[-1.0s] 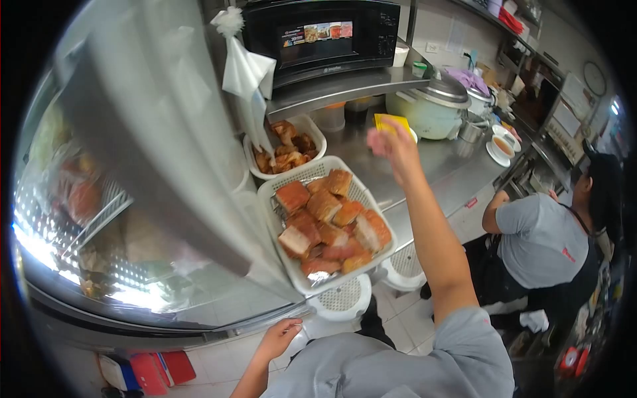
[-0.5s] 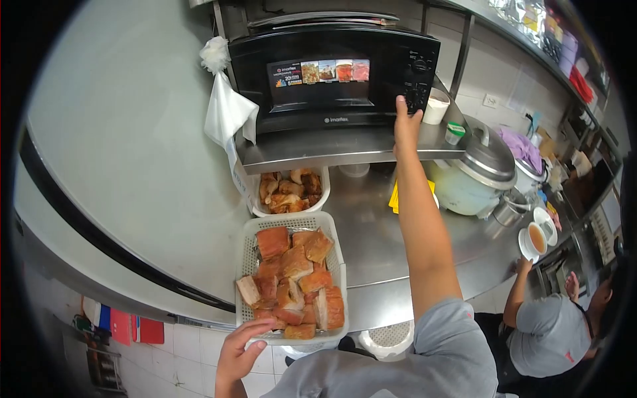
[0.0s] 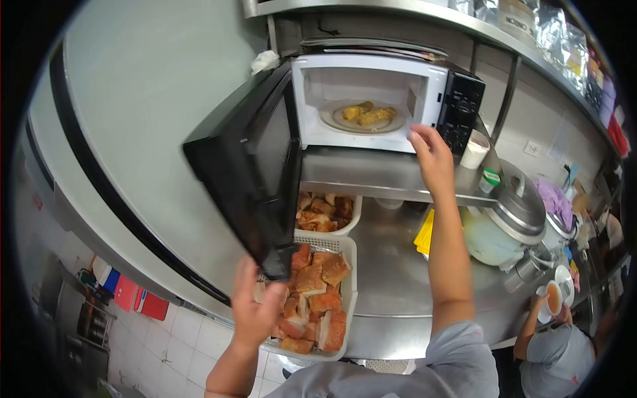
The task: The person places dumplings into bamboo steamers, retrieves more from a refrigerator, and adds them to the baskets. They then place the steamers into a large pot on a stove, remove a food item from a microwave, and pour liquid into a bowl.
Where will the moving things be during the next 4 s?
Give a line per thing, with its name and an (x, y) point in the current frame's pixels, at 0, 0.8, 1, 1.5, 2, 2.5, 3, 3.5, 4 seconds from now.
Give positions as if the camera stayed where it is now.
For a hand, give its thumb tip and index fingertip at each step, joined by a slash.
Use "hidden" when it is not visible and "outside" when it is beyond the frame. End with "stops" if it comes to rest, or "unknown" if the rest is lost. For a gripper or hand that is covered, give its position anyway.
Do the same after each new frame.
black microwave door: (254, 164) (236, 178) (239, 174) (345, 151) (359, 109) hidden hidden hidden hidden
pair of golden-brown food rolls: (368, 114) (352, 113) (355, 108) (487, 167) (479, 283) (254, 363) hidden hidden hidden
left hand: (276, 284)/(262, 251) (231, 281)/(226, 268) (239, 276)/(234, 263) (356, 265)/(344, 236) (424, 174)/(408, 156) (214, 373)/(218, 348) unknown
right hand: (415, 132)/(412, 127) (365, 115)/(353, 101) (365, 115)/(352, 97) (476, 157)/(493, 144) (512, 282)/(490, 253) (242, 341)/(234, 328) unknown

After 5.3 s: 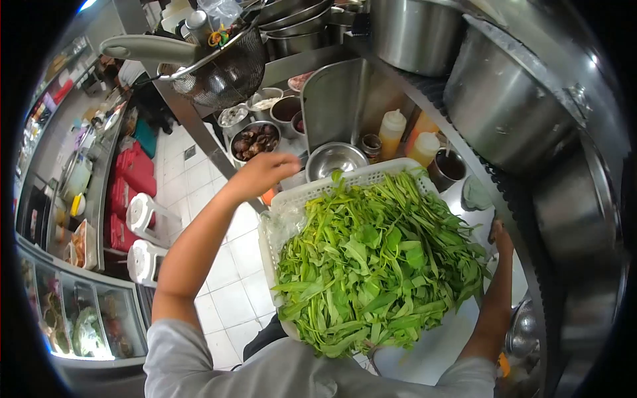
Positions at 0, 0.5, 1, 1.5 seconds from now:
left hand: (295, 168)/(296, 165) (321, 160)/(316, 148) (322, 149)/(320, 144) (322, 137)/(323, 135)
right hand: (494, 224)/(497, 227) (430, 385)/(437, 379) (299, 388)/(305, 384) (306, 395)/(312, 392)

